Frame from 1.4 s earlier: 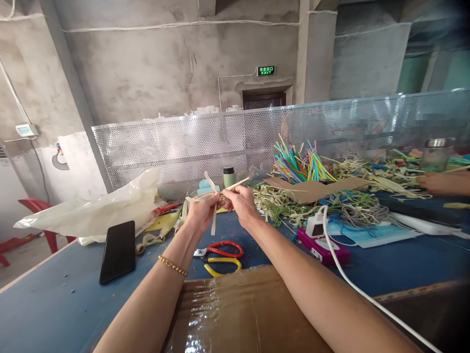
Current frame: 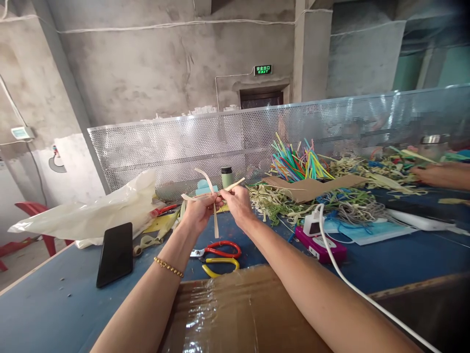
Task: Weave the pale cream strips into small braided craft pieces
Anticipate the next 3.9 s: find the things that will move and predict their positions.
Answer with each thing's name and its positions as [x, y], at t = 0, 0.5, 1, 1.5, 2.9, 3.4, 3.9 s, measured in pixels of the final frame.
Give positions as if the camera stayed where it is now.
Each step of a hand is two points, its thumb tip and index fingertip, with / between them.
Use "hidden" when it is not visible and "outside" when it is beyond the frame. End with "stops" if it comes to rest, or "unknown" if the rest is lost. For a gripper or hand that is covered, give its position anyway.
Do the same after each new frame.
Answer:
left hand: [221, 196]/[219, 196] [215, 200]/[215, 197] [222, 202]/[219, 203] [223, 200]/[216, 207] [229, 207]/[226, 212] [232, 212]/[225, 213] [223, 201]/[220, 209]
right hand: [221, 190]/[223, 197] [235, 176]/[234, 182] [218, 195]/[221, 200] [218, 196]/[221, 201] [217, 196]/[225, 204] stops

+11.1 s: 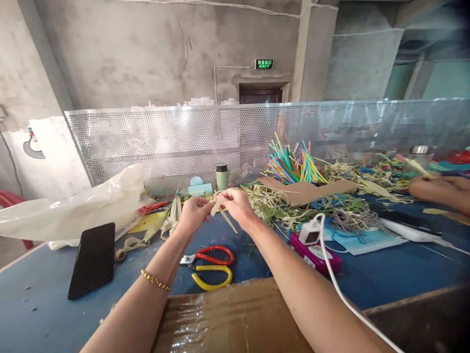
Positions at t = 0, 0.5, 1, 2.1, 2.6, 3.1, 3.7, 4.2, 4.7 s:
left hand: [218, 202]/[211, 203] [218, 202]/[214, 205] [220, 199]/[215, 206] [217, 206]/[214, 210] [222, 213]/[222, 214] [220, 213]/[220, 214] [222, 215]/[222, 217] [226, 213]/[221, 216] [225, 217]/[219, 219]
right hand: [217, 198]/[216, 201] [213, 198]/[217, 203] [214, 199]/[217, 201] [226, 195]/[224, 195] [215, 198]/[214, 202] [224, 194]/[214, 181] [215, 201]/[218, 207] stops

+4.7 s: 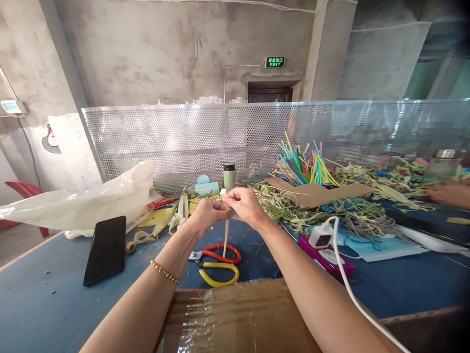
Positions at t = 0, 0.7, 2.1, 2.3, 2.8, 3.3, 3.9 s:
pale cream strip braid: [225, 201] [227, 203] [215, 203] [214, 203] [215, 203] [213, 200] [218, 199]
left hand: [233, 215]/[227, 218] [229, 208]/[227, 214] [218, 202]/[217, 206] [216, 203]/[216, 204] [218, 199]/[217, 201] [216, 197]/[213, 201] [222, 199]/[218, 201]
right hand: [223, 198]/[226, 204] [223, 195]/[226, 201] [218, 201]/[215, 204] [218, 202]/[215, 204] [218, 205]/[217, 207] [228, 200]/[215, 202] [224, 201]/[224, 205]

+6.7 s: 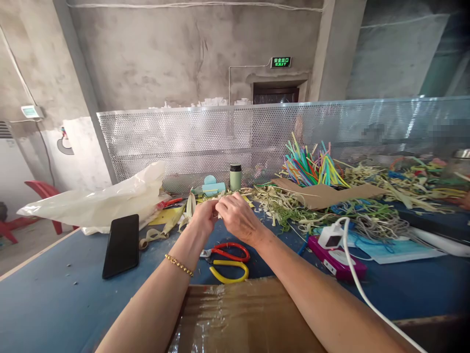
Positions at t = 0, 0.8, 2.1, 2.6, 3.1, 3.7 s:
pale cream strip braid: [217, 203] [221, 203] [226, 197] stops
left hand: [221, 203]/[216, 201] [222, 201]/[220, 199] [230, 197]/[226, 196] stops
right hand: [219, 209]/[220, 215] [226, 203]/[221, 204] [226, 206]/[228, 210] [223, 204]/[225, 205] stops

